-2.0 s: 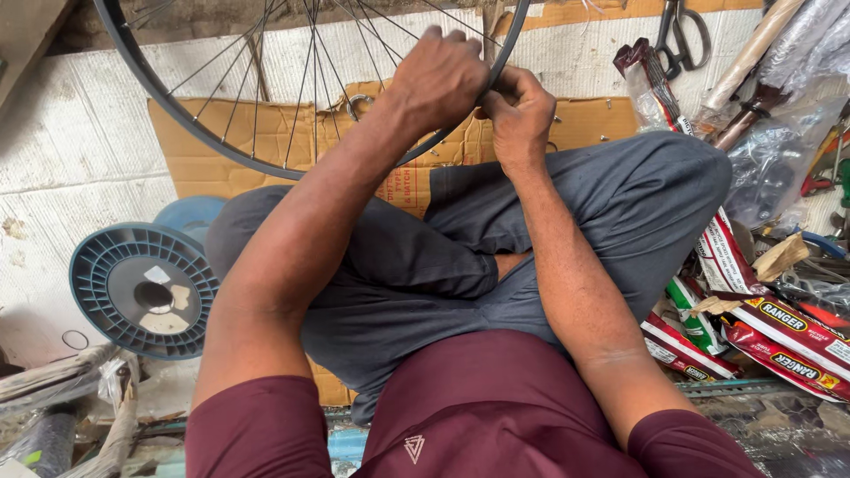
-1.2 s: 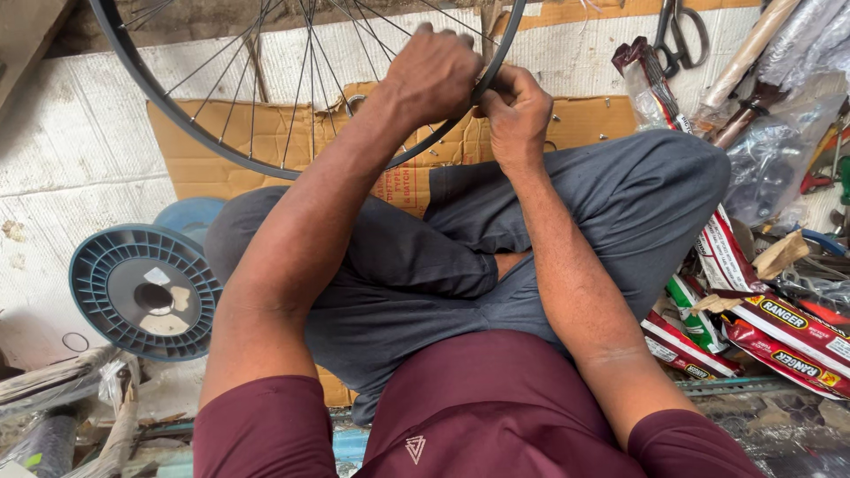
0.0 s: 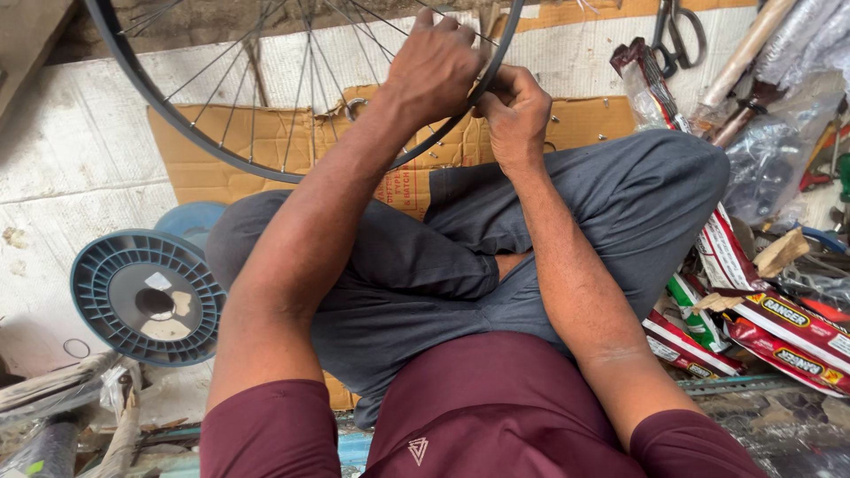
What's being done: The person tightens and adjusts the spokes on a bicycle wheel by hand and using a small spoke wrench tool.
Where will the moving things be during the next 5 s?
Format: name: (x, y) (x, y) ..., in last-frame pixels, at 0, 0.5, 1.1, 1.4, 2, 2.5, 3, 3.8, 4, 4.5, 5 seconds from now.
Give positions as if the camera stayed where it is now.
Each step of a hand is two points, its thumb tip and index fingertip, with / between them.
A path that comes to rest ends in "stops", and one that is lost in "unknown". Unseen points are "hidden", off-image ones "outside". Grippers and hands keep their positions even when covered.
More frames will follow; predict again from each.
left hand: (472, 77)/(469, 66) (472, 89)/(456, 89) (477, 86)/(471, 76) (471, 88)/(459, 87) (479, 84)/(471, 74) (469, 77)/(456, 85) (459, 70)/(455, 74) (449, 63)/(451, 69) (454, 69)/(452, 71) (468, 75)/(469, 71) (468, 75)/(461, 75)
right hand: (477, 91)/(482, 76) (476, 91)/(482, 77) (478, 93)/(481, 79) (478, 92)/(483, 76) (478, 91)/(482, 75) (479, 93)/(480, 89) (481, 95)/(481, 83) (482, 99)/(486, 88) (477, 98)/(481, 89) (482, 99)/(488, 87) (482, 103)/(485, 99)

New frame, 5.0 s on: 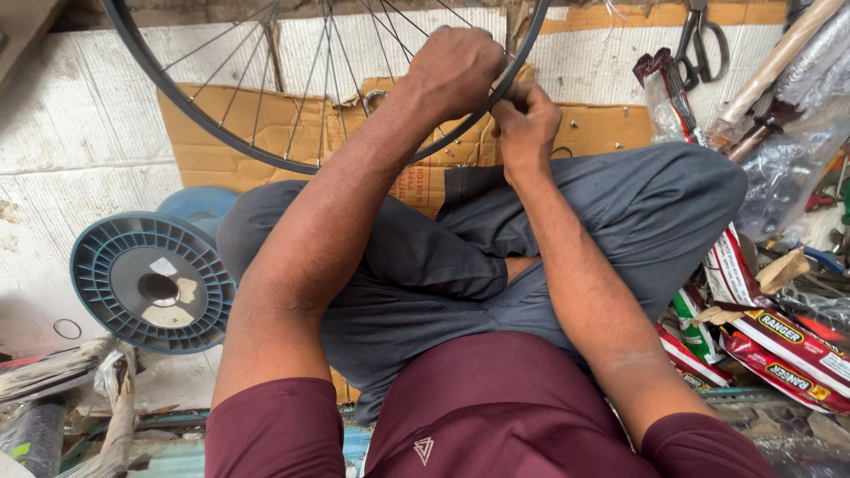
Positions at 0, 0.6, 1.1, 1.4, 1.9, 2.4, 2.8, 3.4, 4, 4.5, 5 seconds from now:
black spoked bicycle wheel: (327, 64) (343, 79) (378, 80) (355, 54) (374, 60) (366, 58) (364, 53) (354, 51) (358, 49) (354, 48) (347, 48)
left hand: (486, 74)/(478, 73) (440, 59)/(439, 44) (487, 107)/(480, 105) (498, 77)/(482, 80) (501, 95)/(498, 90) (499, 95)/(499, 89) (495, 87)/(492, 90) (495, 83)/(487, 90) (491, 86)/(491, 88) (494, 85)/(490, 89) (494, 76)/(478, 93)
right hand: (498, 103)/(501, 99) (526, 119)/(530, 103) (501, 125)/(506, 113) (499, 108)/(505, 95) (506, 111)/(511, 92) (503, 107)/(506, 95) (498, 107)/(502, 98) (495, 105)/(498, 97) stops

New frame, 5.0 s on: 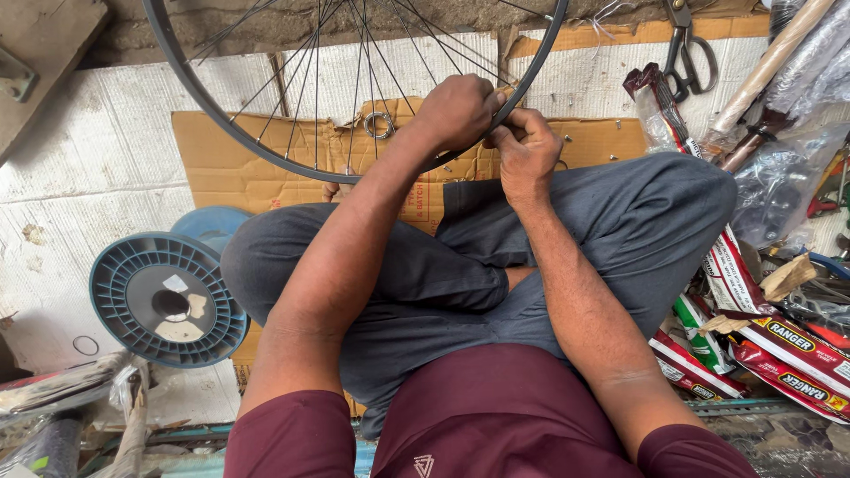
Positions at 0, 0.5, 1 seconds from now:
left hand: (496, 96)/(482, 112) (496, 99)/(485, 114) (480, 109)/(486, 110)

